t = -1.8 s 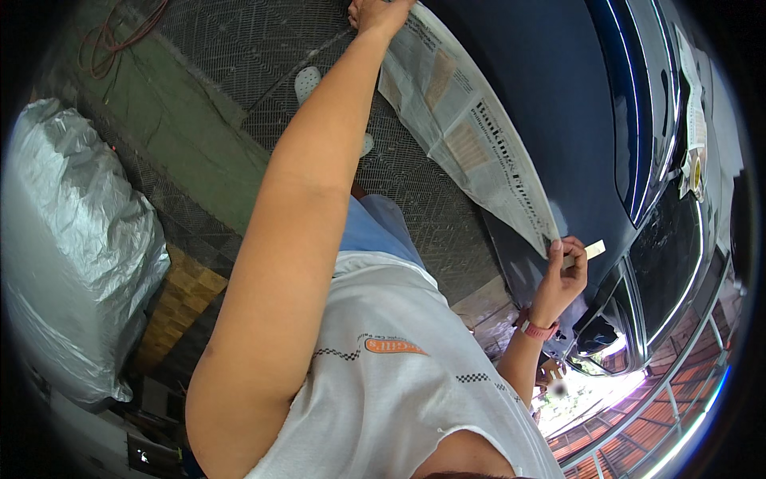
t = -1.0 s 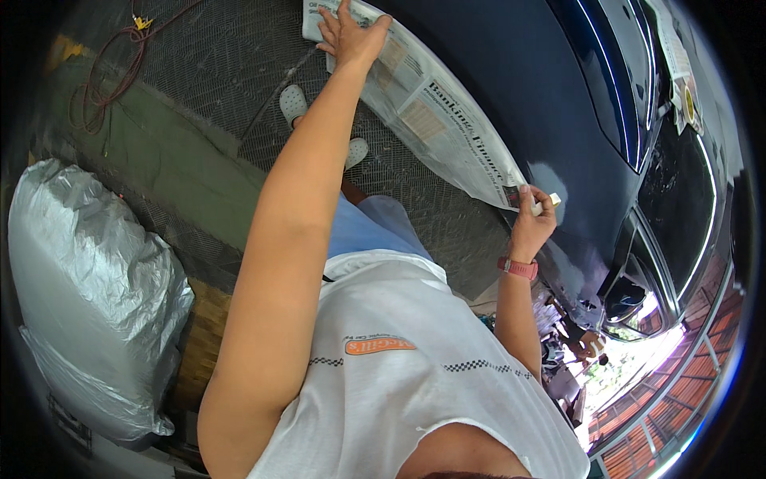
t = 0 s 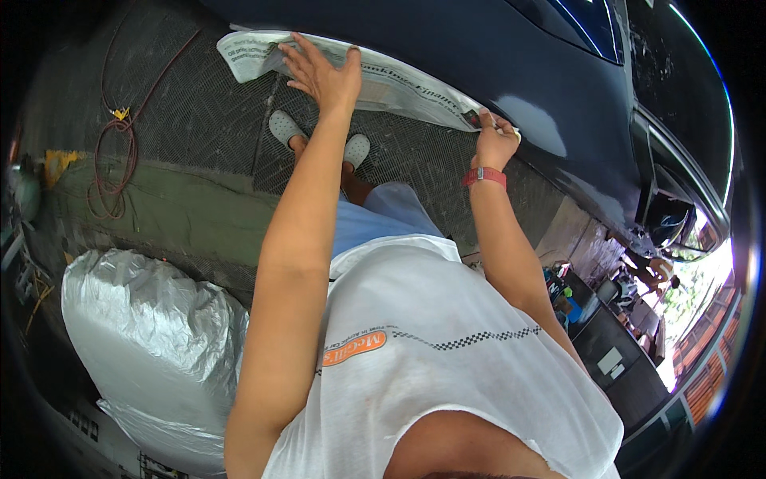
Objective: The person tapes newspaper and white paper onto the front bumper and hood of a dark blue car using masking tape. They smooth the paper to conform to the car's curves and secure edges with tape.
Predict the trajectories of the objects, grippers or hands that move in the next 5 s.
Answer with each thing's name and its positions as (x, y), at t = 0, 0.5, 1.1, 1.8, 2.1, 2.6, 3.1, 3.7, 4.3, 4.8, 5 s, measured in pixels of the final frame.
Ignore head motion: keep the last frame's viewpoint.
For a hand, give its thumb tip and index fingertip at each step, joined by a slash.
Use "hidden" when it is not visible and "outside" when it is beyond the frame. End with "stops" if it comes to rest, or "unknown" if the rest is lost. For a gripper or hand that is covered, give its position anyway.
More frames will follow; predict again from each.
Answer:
black-and-white newspaper sheet: (373, 81) (389, 85) (377, 76) (377, 79) (364, 77) (363, 79) (348, 76) (361, 84) (363, 98) (349, 82) (349, 82)
masking tape roll with yellow core: (511, 131) (507, 136) (505, 131) (502, 137) (501, 135) (492, 179) (470, 194) (413, 200) (396, 223) (346, 145) (339, 135)
left hand: (357, 51)/(291, 35) (369, 55)/(302, 39) (412, 75)/(343, 49) (456, 99)/(391, 66) (453, 99)/(383, 65) (349, 66)/(305, 47) (251, 48)/(227, 56) (258, 46)/(260, 48) (255, 51)/(255, 50) (287, 82)/(289, 81) (333, 133)/(335, 124)
right hand: (483, 108)/(486, 114) (476, 114)/(478, 118) (473, 106)/(476, 110) (468, 108)/(470, 117) (471, 111)/(471, 119) (482, 172)/(479, 171) (453, 197)/(453, 195) (389, 206)/(394, 202) (370, 224)/(374, 222) (329, 157)/(371, 128) (317, 151)/(360, 115)

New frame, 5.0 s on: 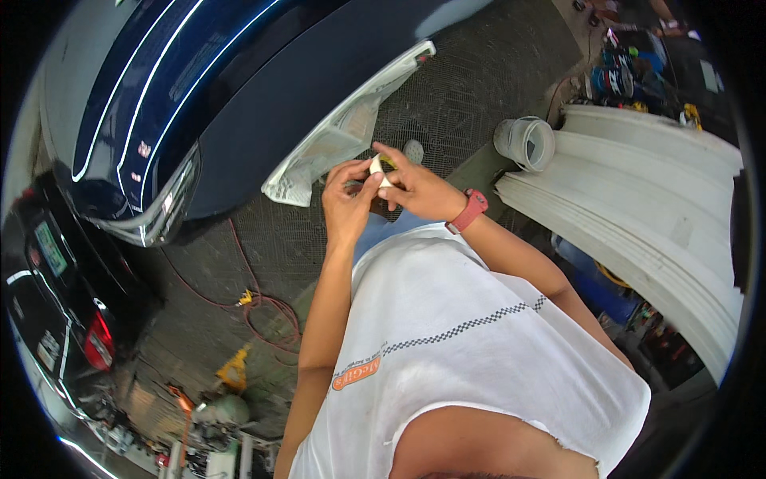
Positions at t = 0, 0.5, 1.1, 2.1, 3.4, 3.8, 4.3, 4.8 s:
black-and-white newspaper sheet: (341, 129) (341, 129) (341, 129) (315, 107) (350, 98) (350, 98) (335, 96) (327, 103)
masking tape roll with yellow core: (382, 170) (435, 155) (442, 128) (389, 102) (391, 141) (397, 127) (387, 104) (374, 114)
left hand: (378, 174)/(372, 166) (388, 139)/(381, 146) (421, 122)/(412, 118) (390, 113)/(382, 89) (385, 115)/(382, 116) (389, 108)/(385, 112) (381, 97)/(373, 89) (384, 102)/(375, 95)
right hand: (383, 193)/(376, 147) (419, 169)/(416, 168) (431, 131)/(429, 134) (382, 81)/(379, 90) (385, 137)/(385, 135) (388, 117)/(387, 121) (380, 87)/(375, 93) (371, 88)/(370, 101)

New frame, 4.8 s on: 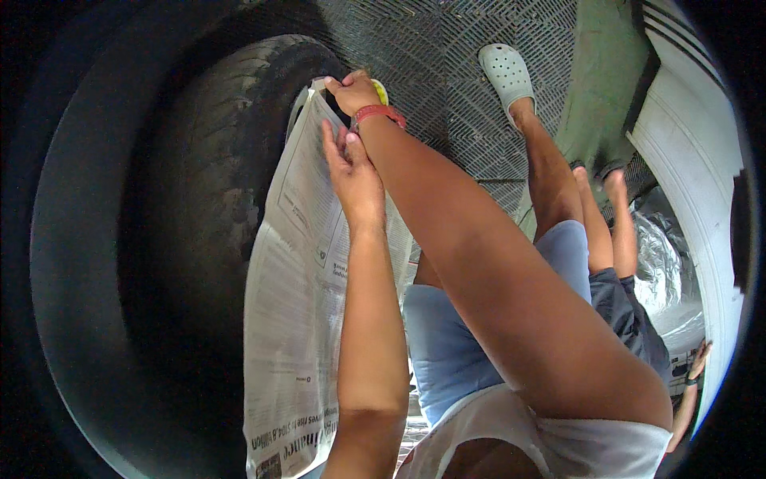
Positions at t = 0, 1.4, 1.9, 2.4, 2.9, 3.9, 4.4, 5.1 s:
black-and-white newspaper sheet: (302, 293) outside stops
masking tape roll with yellow core: (375, 93) hidden outside (132, 455) outside hidden hidden hidden
newspaper sheet with color photos: hidden (137, 430) (137, 430) (143, 432) (191, 475) outside hidden hidden

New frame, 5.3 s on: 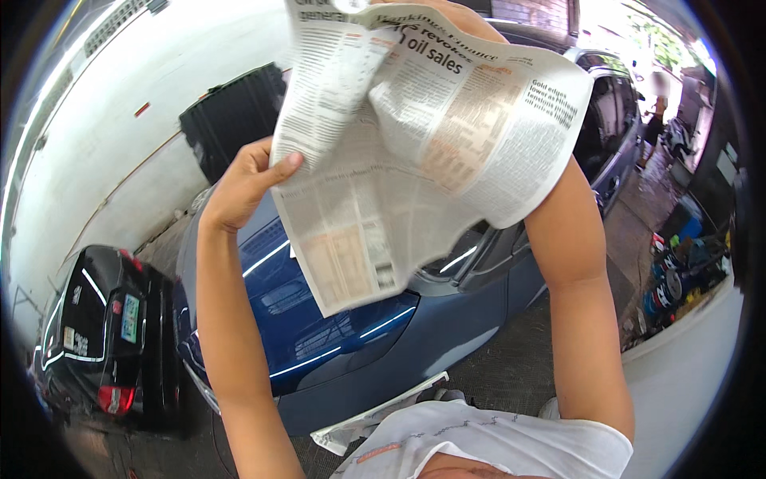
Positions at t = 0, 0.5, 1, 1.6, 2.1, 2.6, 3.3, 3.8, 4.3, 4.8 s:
masking tape roll with yellow core: hidden hidden hidden (424, 386) hidden hidden (459, 408) (384, 477) outside outside
newspaper sheet with color photos: (413, 150) (321, 223) (290, 337) (298, 360) (326, 415) (345, 447) outside outside outside outside
left hand: (303, 155)/(305, 141) (277, 224)/(272, 217) (252, 368)/(254, 355) (193, 383)/(188, 374) (193, 397)/(189, 387) (230, 441)/(227, 433) outside outside outside outside
right hand: (483, 42)/(468, 48) (424, 146)/(432, 138) (313, 346)/(316, 338) (406, 359)/(404, 354) (468, 364)/(464, 362) (459, 374)/(458, 370) (417, 429)/(424, 408) outside/(374, 461) outside outside

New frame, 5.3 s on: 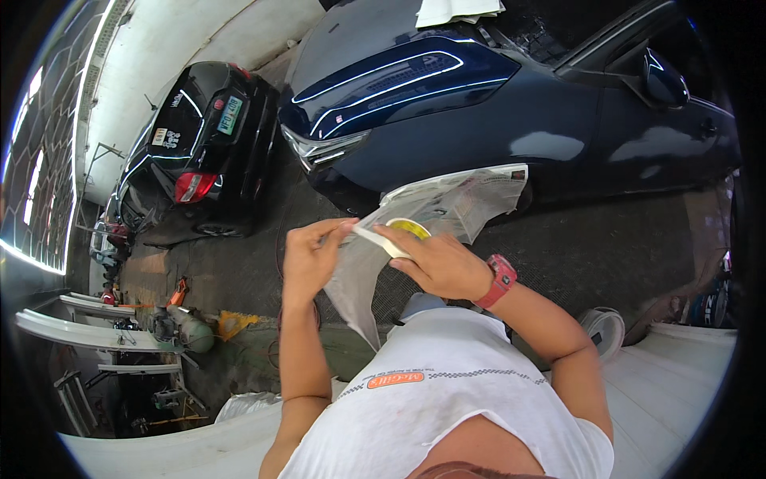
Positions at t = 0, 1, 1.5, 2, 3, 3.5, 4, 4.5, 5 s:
masking tape roll with yellow core: (405, 234) hidden hidden (403, 173) (346, 138) (320, 124) (292, 181) (328, 212) (319, 221)
newspaper sheet with color photos: (365, 257) (330, 255) (322, 250) (365, 223) (344, 225) (296, 235) (270, 249) (290, 246) (280, 269)
left hand: (352, 224)/(353, 219) (230, 246)/(231, 241) (187, 231)/(167, 218) (346, 189)/(347, 180) (321, 205)/(292, 179) (286, 191)/(285, 188) (270, 226)/(269, 224) (288, 259)/(291, 254) (316, 257)/(309, 234)
right hand: (403, 246)/(401, 222) (404, 173)/(396, 173) (390, 182)/(402, 191) (412, 188)/(400, 161) (387, 170)/(393, 169) (322, 150)/(305, 139) (288, 204)/(291, 197) (319, 223)/(328, 206) (318, 246)/(320, 242)

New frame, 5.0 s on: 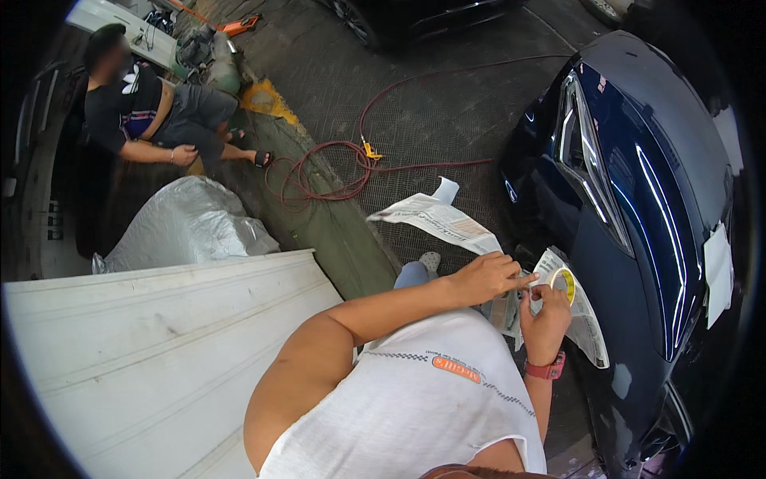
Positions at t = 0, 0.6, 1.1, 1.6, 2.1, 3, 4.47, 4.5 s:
masking tape roll with yellow core: (561, 287) (620, 319) (571, 301) (553, 273) (559, 273) stops
newspaper sheet with color photos: (455, 225) (543, 273) (534, 229) (541, 206) (543, 209) (547, 209) (546, 219) (546, 220)
left hand: (509, 284)/(540, 275) (473, 237)/(477, 234) (550, 210)/(551, 201) (571, 175)/(574, 175) (568, 196)/(564, 178) (572, 197)/(566, 183) (548, 203)/(570, 199) (549, 203)/(570, 200)
right hand: (530, 293)/(537, 296) (594, 320)/(598, 317) (549, 282)/(568, 277) (549, 247)/(548, 251) (550, 244)/(548, 253) (549, 247)/(546, 258) (553, 248)/(553, 253) (553, 248)/(553, 253)

